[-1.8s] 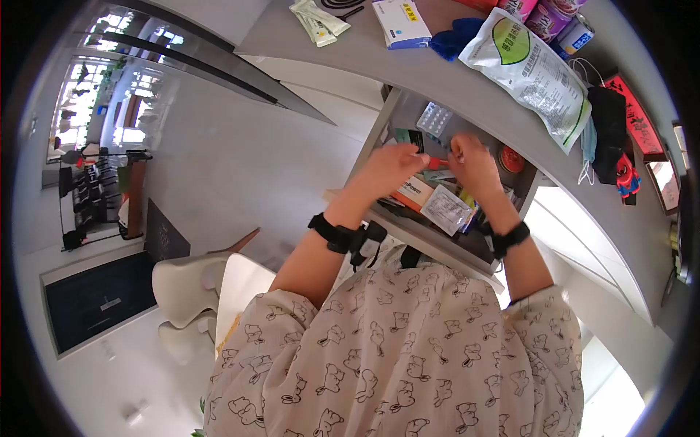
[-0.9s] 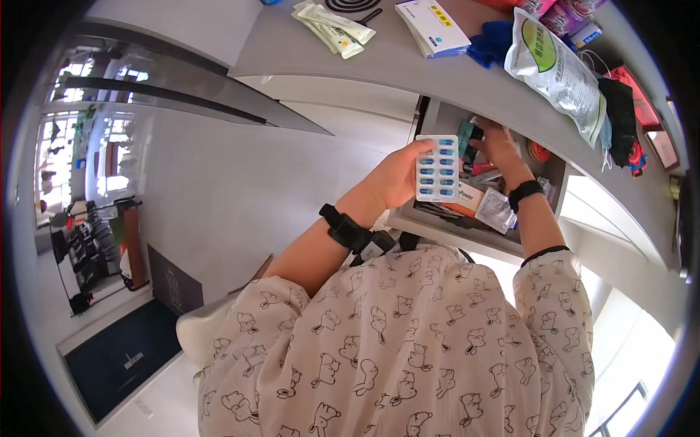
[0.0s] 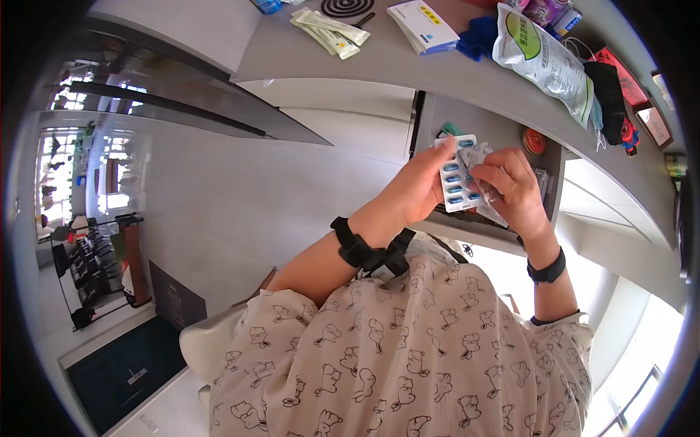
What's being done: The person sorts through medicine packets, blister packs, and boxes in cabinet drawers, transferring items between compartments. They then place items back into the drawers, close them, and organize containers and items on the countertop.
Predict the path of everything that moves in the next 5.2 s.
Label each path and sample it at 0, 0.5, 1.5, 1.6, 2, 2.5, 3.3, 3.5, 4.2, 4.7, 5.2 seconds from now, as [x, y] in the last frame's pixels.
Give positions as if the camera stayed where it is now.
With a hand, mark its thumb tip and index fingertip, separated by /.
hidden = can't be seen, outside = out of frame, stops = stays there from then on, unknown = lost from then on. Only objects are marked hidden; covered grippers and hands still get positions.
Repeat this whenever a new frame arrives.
blister pack of blue capsules: [457, 175] [429, 149] [455, 148] [461, 155] [476, 179] [481, 183] [480, 181] [479, 181] [473, 177] [408, 194] [439, 183]
silver blister pack of round pills: [478, 169] [481, 147] [442, 225] [451, 240] [438, 303] [435, 312] [438, 311] [441, 311] [452, 306] [458, 256] [469, 236]
gold blister pack with silver back: hidden hidden [608, 222] [558, 239] [491, 246] [491, 247] [490, 247] [491, 249] [490, 247] [490, 213] [459, 208]
left hand: [454, 144]/[471, 147] [438, 141]/[438, 124] [459, 162]/[451, 142] [462, 165]/[456, 143] [474, 193]/[463, 168] [483, 204]/[467, 180] [479, 202]/[469, 177] [480, 203]/[472, 176] [486, 204]/[473, 171] [430, 197]/[430, 182] [447, 162]/[459, 158]
right hand: [483, 190]/[481, 170] [510, 160]/[504, 140] [621, 218]/[609, 205] [574, 228]/[560, 215] [496, 223]/[484, 203] [487, 228]/[482, 203] [486, 229]/[483, 204] [487, 231]/[485, 205] [495, 221]/[485, 203] [514, 204]/[498, 184] [477, 229]/[462, 228]

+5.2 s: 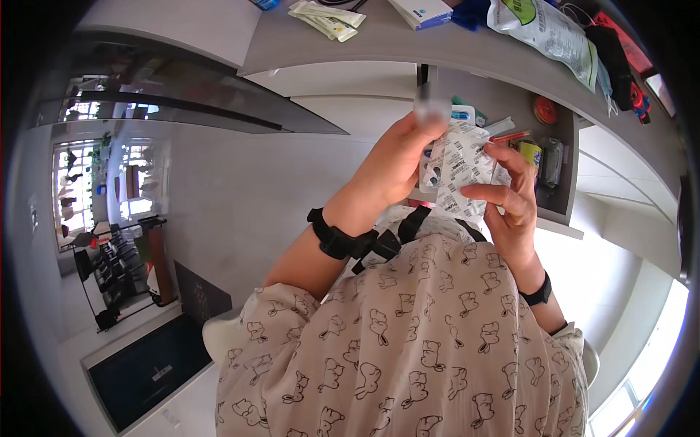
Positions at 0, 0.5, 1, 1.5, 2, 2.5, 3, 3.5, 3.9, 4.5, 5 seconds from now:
blister pack of blue capsules: [440, 147] [431, 118] [417, 114] [421, 137] [425, 140] [424, 141] [422, 141] [420, 139] [422, 136] [460, 146] [457, 142]
silver blister pack of round pills: [439, 156] [453, 116] [439, 165] [467, 183] [472, 185] [473, 186] [472, 186] [472, 184] [470, 177] [480, 152] [478, 151]
gold blister pack with silver back: [464, 172] [465, 162] [469, 147] [471, 137] [475, 137] [473, 136] [471, 135] [469, 134] [466, 130] [486, 116] [474, 117]
left hand: [445, 124]/[459, 122] [452, 125]/[446, 106] [454, 126]/[441, 98] [481, 156]/[464, 109] [487, 161]/[469, 110] [486, 162]/[473, 111] [482, 159]/[466, 110] [480, 161]/[462, 106] [470, 152]/[456, 103] [335, 97]/[352, 98] [329, 95]/[359, 91]
right hand: [487, 196]/[468, 192] [494, 178]/[481, 145] [496, 156]/[488, 140] [533, 120]/[521, 114] [538, 121]/[527, 111] [535, 117]/[521, 108] [524, 110]/[511, 103] [522, 106]/[510, 98] [516, 107]/[505, 98] [478, 132]/[468, 122] [457, 123]/[448, 116]

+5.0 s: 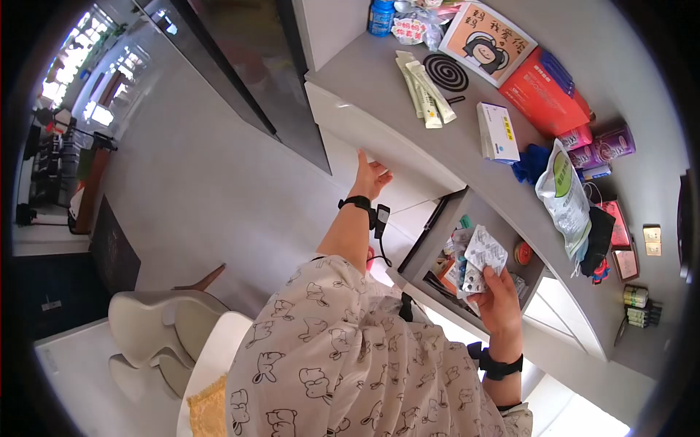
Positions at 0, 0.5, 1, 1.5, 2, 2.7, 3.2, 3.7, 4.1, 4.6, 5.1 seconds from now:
blister pack of blue capsules: [467, 268] [461, 241] [376, 204] stops
silver blister pack of round pills: [475, 277] [476, 255] [394, 208] stops
gold blister pack with silver back: [486, 251] [484, 227] [385, 182] stops
gray drawer with cream front: [383, 140] [351, 180] [325, 215] [344, 207] stops
green and black card: [465, 222] [465, 222] [465, 222] [465, 222] [465, 222] [466, 251] [447, 273] [459, 277] stops
red, white and black stick sachet: hidden hidden hidden [471, 248] [471, 248] [471, 248] [471, 248] [481, 250] [490, 252] [501, 255] [515, 271]
pale blue stick sachet: [483, 254] [483, 254] [483, 254] [483, 254] hidden hidden [490, 250] [497, 254] [502, 257] [510, 262] [519, 282]
left hand: [362, 149]/[387, 160] [335, 179]/[364, 184] [309, 211]/[336, 217] [349, 246]/[342, 252] [392, 253]/[393, 239] [475, 254]/[479, 250] [472, 246]/[463, 269] [499, 248]/[478, 275] [498, 252]/[476, 276] [499, 254]/[473, 277] [497, 259]/[472, 281]
right hand: [489, 267]/[480, 253] [489, 237]/[480, 228] [436, 214]/[442, 196] [501, 297]/[501, 279] [473, 252]/[477, 230] [492, 269]/[484, 259] [492, 256]/[495, 248] [469, 264]/[472, 248] [467, 266]/[472, 253] [499, 269]/[503, 262] [508, 281]/[502, 282]

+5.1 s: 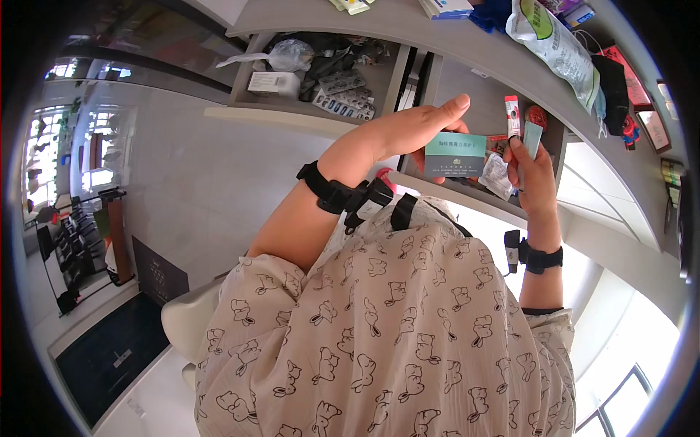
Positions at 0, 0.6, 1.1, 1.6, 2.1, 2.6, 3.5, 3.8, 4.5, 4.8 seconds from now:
green and black card: [455, 155] [468, 117] [453, 114] [438, 105] [468, 135] [480, 147] [445, 156] [454, 151] [465, 108] [465, 115]
red, white and black stick sachet: [513, 118] [457, 120] [463, 164] [460, 150] [517, 133] [501, 146] [496, 148] [499, 147] [560, 168] [565, 169]
pale blue stick sachet: [532, 140] [485, 146] [471, 130] [458, 128] [450, 168] [438, 168] [453, 170] [446, 174] [495, 149] [504, 153]
left hand: [468, 98]/[465, 146] [480, 137]/[486, 133] [466, 125]/[471, 128] [447, 106]/[456, 107] [476, 149]/[471, 149] [473, 176]/[462, 169] [490, 148]/[476, 148] [455, 181]/[457, 162] [492, 144]/[484, 113] [485, 124]/[488, 123]
right hand: [516, 140]/[511, 144] [473, 143]/[461, 159] [469, 149]/[476, 119] [463, 162]/[462, 154] [511, 146]/[504, 149] [493, 163]/[492, 165] [469, 159]/[482, 146] [476, 159]/[479, 156] [524, 162]/[512, 162] [528, 162]/[517, 164]

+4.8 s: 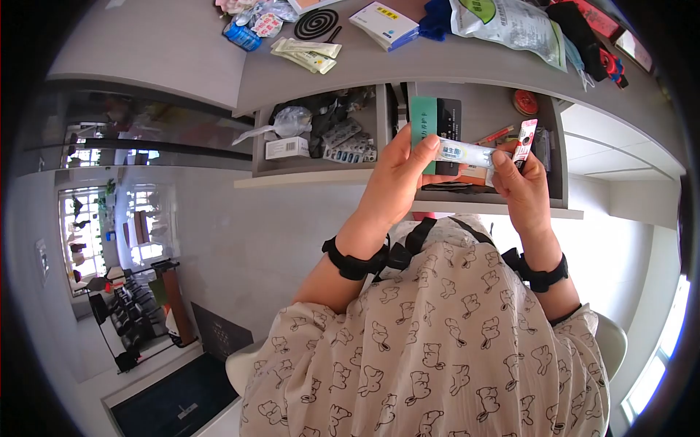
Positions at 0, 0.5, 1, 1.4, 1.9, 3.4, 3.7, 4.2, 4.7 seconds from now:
green and black card: [435, 131] [433, 132] [427, 133] [416, 132] [402, 149] [365, 139] [381, 133] [390, 134] [413, 131]
red, white and black stick sachet: [525, 143] [520, 141] [515, 137] [509, 130] [460, 154] [469, 121] [477, 99] [489, 99] [462, 115]
pale blue stick sachet: [465, 154] [461, 154] [456, 152] [453, 148] [429, 176] [383, 145] [402, 140] [409, 141] [436, 147]
magenta and white stick sachet: hidden hidden hidden hidden hidden hidden hidden [507, 136] [475, 149]
left hand: [433, 136]/[444, 133] [428, 137]/[440, 131] [420, 138]/[434, 131] [412, 135]/[425, 125] [409, 159]/[408, 147] [372, 153]/[378, 137] [394, 147]/[397, 131] [401, 148]/[402, 130] [431, 144]/[432, 127]
right hand: [498, 151]/[492, 158] [494, 150]/[490, 157] [490, 148]/[486, 155] [500, 138]/[484, 150] [453, 176]/[455, 184] [464, 144]/[466, 136] [467, 117]/[470, 115] [480, 117]/[475, 109] [455, 127]/[455, 143]

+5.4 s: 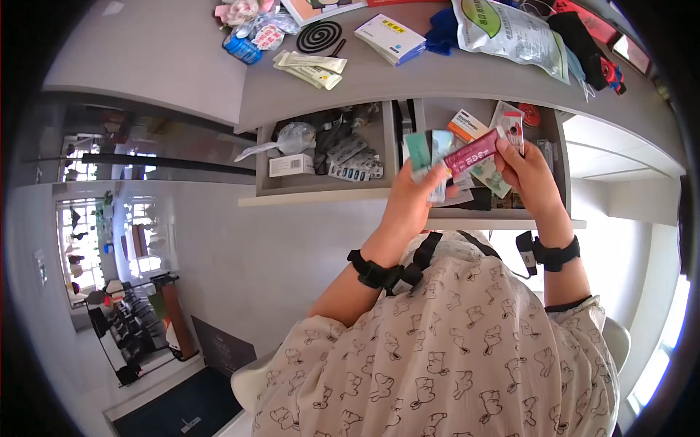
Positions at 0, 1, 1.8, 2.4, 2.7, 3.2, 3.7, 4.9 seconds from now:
green and black card: [422, 152] [453, 168] [452, 169] [462, 167] stops
red, white and black stick sachet: [514, 132] [504, 125] [507, 126] [507, 127] [503, 128] [501, 129] [498, 131] [500, 141]
pale blue stick sachet: [440, 162] hidden hidden [450, 173] stops
magenta and white stick sachet: [468, 156] [468, 177] stops
left hand: [439, 165]/[438, 151] [451, 180]/[468, 176] [451, 181]/[468, 178] [453, 181]/[470, 181] [455, 181]/[470, 177] [455, 182]/[469, 178] [459, 182]/[472, 176] [463, 189]/[471, 174]
right hand: [497, 147]/[495, 162] [487, 128]/[488, 148] [491, 128]/[491, 153] [492, 129]/[494, 153] [489, 132]/[490, 154] [488, 131]/[488, 154] [483, 141]/[479, 147] [485, 151]/[481, 159]

